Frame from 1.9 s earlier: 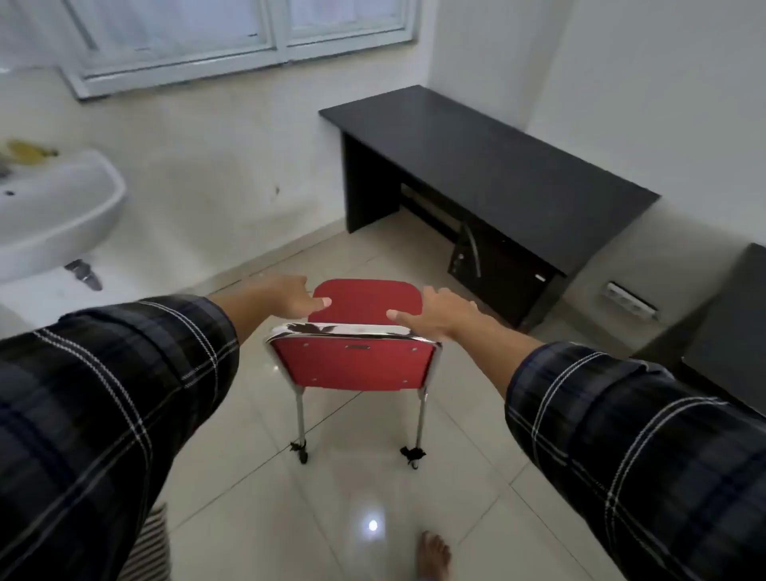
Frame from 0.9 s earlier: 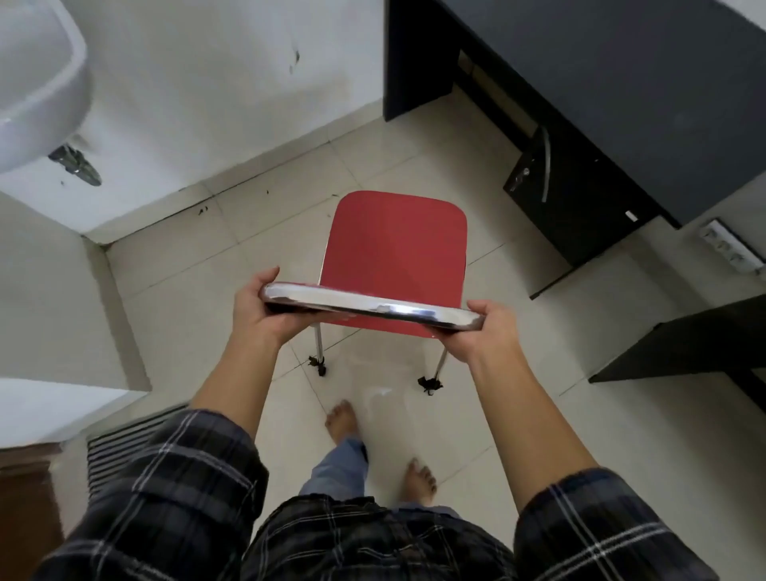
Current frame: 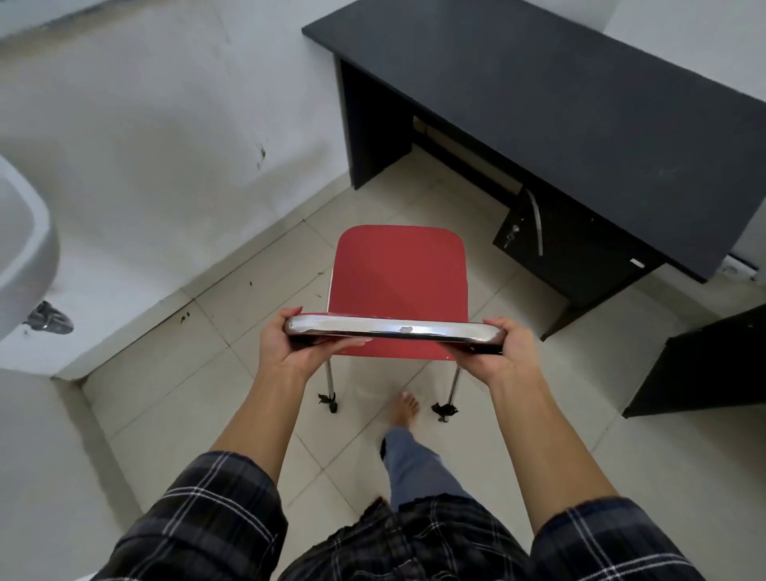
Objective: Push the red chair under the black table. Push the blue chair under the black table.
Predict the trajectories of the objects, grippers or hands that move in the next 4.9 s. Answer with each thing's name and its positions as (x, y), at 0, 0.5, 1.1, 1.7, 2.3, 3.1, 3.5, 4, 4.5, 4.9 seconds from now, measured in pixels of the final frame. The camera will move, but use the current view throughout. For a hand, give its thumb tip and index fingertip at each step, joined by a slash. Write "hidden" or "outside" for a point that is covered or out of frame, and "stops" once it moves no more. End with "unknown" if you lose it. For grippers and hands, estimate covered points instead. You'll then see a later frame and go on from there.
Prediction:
red chair with chrome frame: (396, 307) (389, 182) (379, 112) (378, 85) (371, 54) (379, 41) (378, 39) (384, 44) (395, 68) (395, 68)
left hand: (315, 312)/(328, 308) (319, 194)/(334, 200) (319, 112)/(335, 135) (331, 72)/(342, 100) (342, 40)/(337, 47) (359, 26)/(355, 25) (364, 21)/(359, 28) (403, 36)/(391, 59) (500, 148)/(484, 128) (630, 356)/(655, 317)
right hand: (474, 328)/(468, 321) (454, 211)/(453, 212) (429, 147)/(432, 153) (420, 122)/(424, 124) (397, 98)/(399, 101) (416, 78)/(417, 84) (413, 75)/(413, 78) (423, 86)/(419, 94) (486, 186)/(527, 195) (593, 385)/(647, 422)

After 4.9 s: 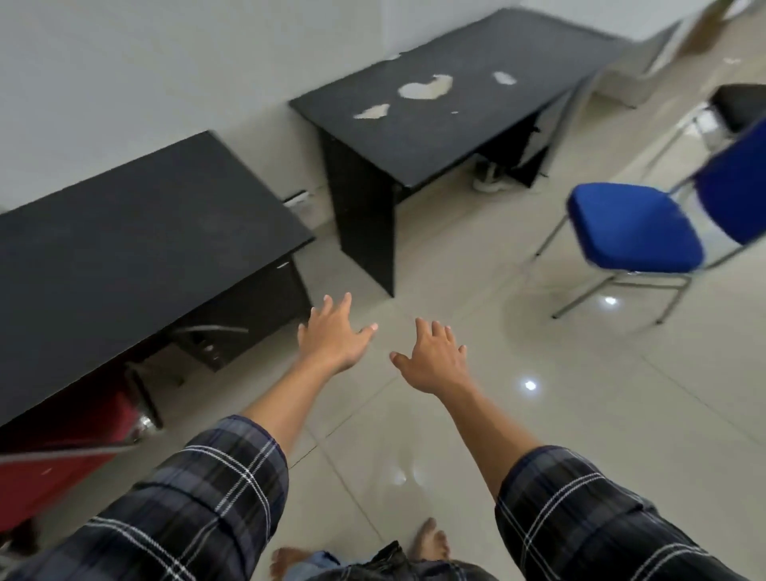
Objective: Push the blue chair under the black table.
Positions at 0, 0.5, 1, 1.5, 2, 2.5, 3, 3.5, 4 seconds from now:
blue chair with chrome frame: (664, 222) (664, 222) (664, 222) (664, 222) (664, 222) (664, 222) (658, 213) (645, 213) (658, 220)
left hand: (374, 322)/(345, 291) (626, 354)/(597, 305) outside outside outside outside outside outside outside
right hand: (392, 351)/(420, 320) (638, 373)/(689, 355) outside outside outside outside outside outside outside

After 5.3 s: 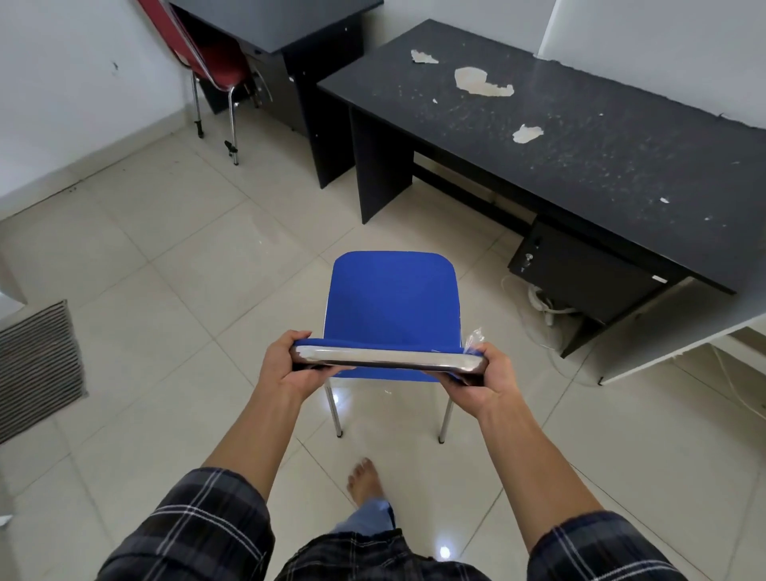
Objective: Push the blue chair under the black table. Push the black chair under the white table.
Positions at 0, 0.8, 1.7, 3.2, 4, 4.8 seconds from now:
blue chair with chrome frame: (391, 329) (388, 244) (407, 199) (391, 163) hidden hidden
left hand: (320, 336)/(317, 335) (324, 186)/(322, 193) (356, 104)/(354, 110) (430, 121)/(434, 147) outside outside
right hand: (460, 355)/(452, 351) (426, 220)/(422, 220) (433, 146)/(430, 158) (474, 168)/(475, 196) outside unknown

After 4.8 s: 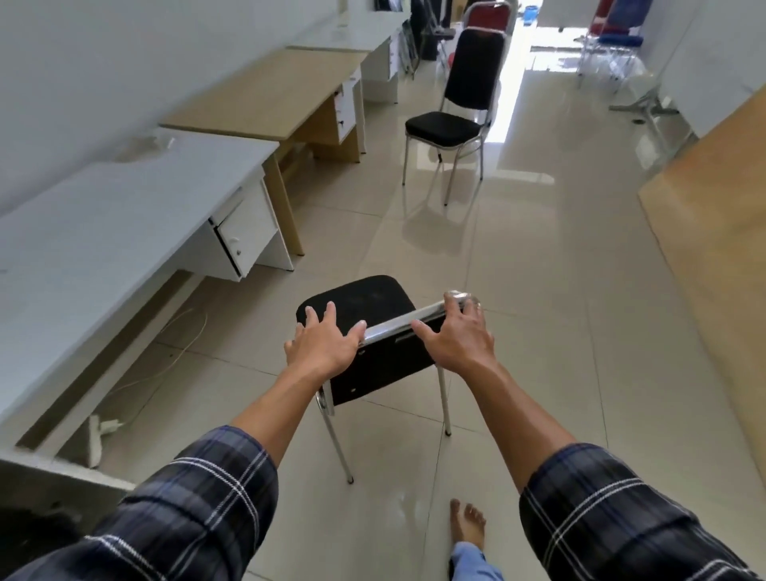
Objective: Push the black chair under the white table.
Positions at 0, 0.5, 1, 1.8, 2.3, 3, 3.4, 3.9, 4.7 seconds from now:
black chair with chrome frame: (373, 335) (398, 305) (402, 305) (341, 291) (242, 293) (149, 296) (122, 296) (116, 288) (127, 278)
left hand: (362, 322)/(329, 302) (339, 319)/(337, 338) (346, 333)/(344, 341) (298, 323)/(295, 323) (203, 327)/(195, 331) (103, 331)/(94, 338) (65, 328)/(55, 334) (55, 318)/(50, 320) (71, 285)/(74, 305)
right hand: (416, 318)/(450, 291) (448, 289)/(455, 289) (449, 295)/(443, 306) (394, 283)/(387, 288) (299, 275)/(295, 279) (193, 264)/(195, 275) (151, 257)/(155, 265) (136, 250)/(138, 255) (152, 238)/(164, 250)

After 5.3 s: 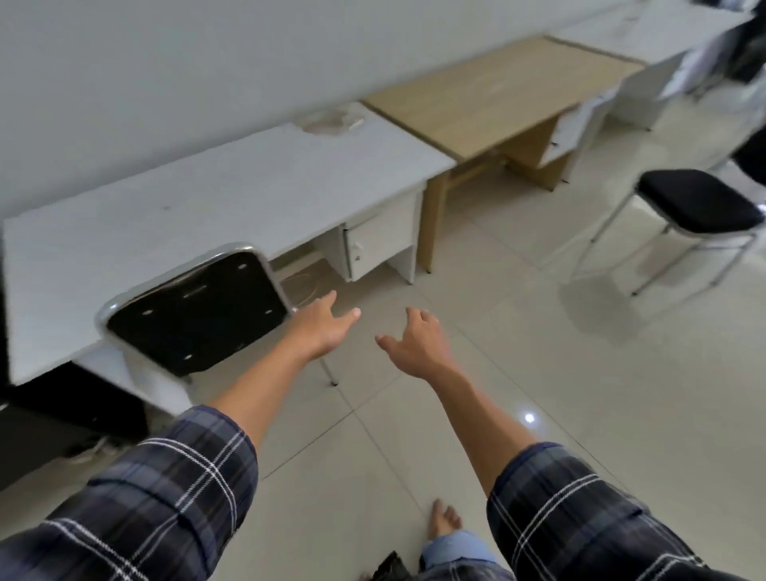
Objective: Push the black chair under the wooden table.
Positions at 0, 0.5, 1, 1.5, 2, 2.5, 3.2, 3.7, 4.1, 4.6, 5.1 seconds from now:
black chair with chrome frame: (709, 198) (709, 198) (709, 198) (709, 198) (709, 198) (709, 198) (703, 196) (688, 206) stops
left hand: (357, 307)/(332, 288) (658, 305)/(620, 274) outside/(756, 247) outside outside outside outside outside outside outside outside
right hand: (377, 333)/(409, 309) (675, 344)/(712, 330) outside outside outside outside outside outside outside outside outside

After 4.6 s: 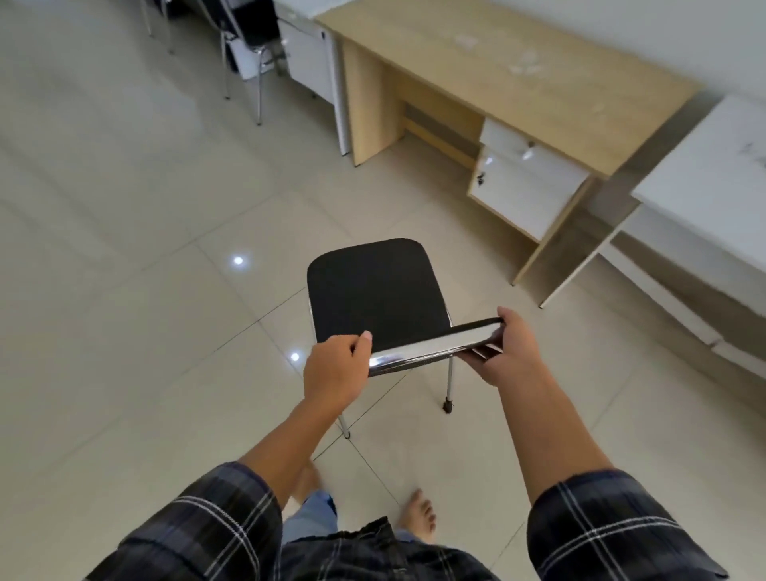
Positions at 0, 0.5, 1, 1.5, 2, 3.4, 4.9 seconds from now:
black chair with chrome frame: (389, 321) (387, 323) (384, 318) (372, 294) (368, 250) (388, 139) (374, 124)
left hand: (364, 331)/(366, 357) (348, 347)/(351, 362) (357, 338)/(348, 338) (323, 288)/(314, 287) (300, 201)/(298, 205) (338, 29)/(336, 34) (353, 12)/(351, 21)
right hand: (486, 309)/(483, 325) (480, 306)/(477, 323) (464, 318)/(463, 320) (425, 281)/(425, 281) (391, 211)/(392, 216) (390, 46)/(392, 58) (375, 21)/(370, 37)

